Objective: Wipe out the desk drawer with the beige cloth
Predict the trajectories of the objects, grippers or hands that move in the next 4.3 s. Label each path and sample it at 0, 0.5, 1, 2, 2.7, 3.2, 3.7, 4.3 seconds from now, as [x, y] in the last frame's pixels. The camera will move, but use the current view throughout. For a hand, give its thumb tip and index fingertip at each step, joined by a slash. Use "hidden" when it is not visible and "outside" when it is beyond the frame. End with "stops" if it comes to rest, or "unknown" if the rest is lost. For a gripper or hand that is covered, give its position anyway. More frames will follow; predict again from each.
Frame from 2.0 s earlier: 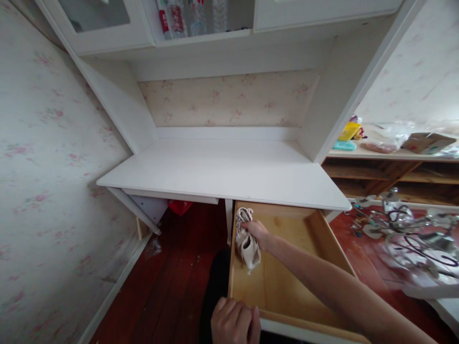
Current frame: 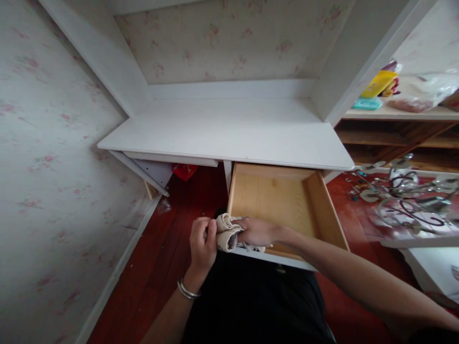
beige patterned cloth: [231, 233] [279, 241] [375, 226] [321, 183] [336, 234] [269, 241] [238, 213] [235, 176]
left hand: [213, 223]/[215, 227] [245, 222]/[242, 229] [247, 228]/[245, 232] [241, 230]/[238, 241] [215, 235]/[219, 242] stops
right hand: [234, 241]/[232, 239] [297, 253]/[290, 252] [398, 239]/[382, 234] [314, 184]/[306, 179] [361, 251]/[344, 238] [281, 247]/[270, 236] [244, 224]/[233, 213] [235, 184]/[228, 185]

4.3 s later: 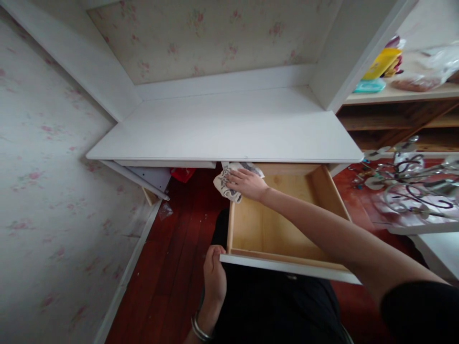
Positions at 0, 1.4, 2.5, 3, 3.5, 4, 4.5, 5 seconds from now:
beige patterned cloth: [234, 180] hidden [318, 183] [423, 227] [230, 224] [314, 220] [337, 229] [359, 237]
wooden desk drawer with white front: [287, 218] [280, 218] [284, 219] [278, 204] [281, 195] [279, 190] [280, 182] [276, 173]
left hand: [216, 248]/[223, 254] [219, 246]/[223, 256] [225, 264]/[221, 251] [228, 237]/[223, 231] [232, 228]/[230, 227] [229, 217]/[226, 214] [231, 193]/[225, 182] [235, 163]/[235, 149]

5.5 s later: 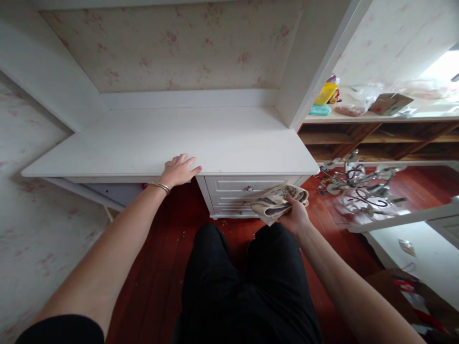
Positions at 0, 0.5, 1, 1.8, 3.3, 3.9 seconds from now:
beige patterned cloth: [278, 203] [268, 193] [282, 181] [222, 192] [221, 196] [286, 186]
left hand: [200, 167]/[196, 160] [189, 160]/[186, 157] stops
right hand: [284, 197]/[276, 191] [272, 187]/[269, 183] [283, 178]/[282, 171] [224, 189]/[224, 183] [224, 192]/[225, 186] [286, 182]/[290, 176]

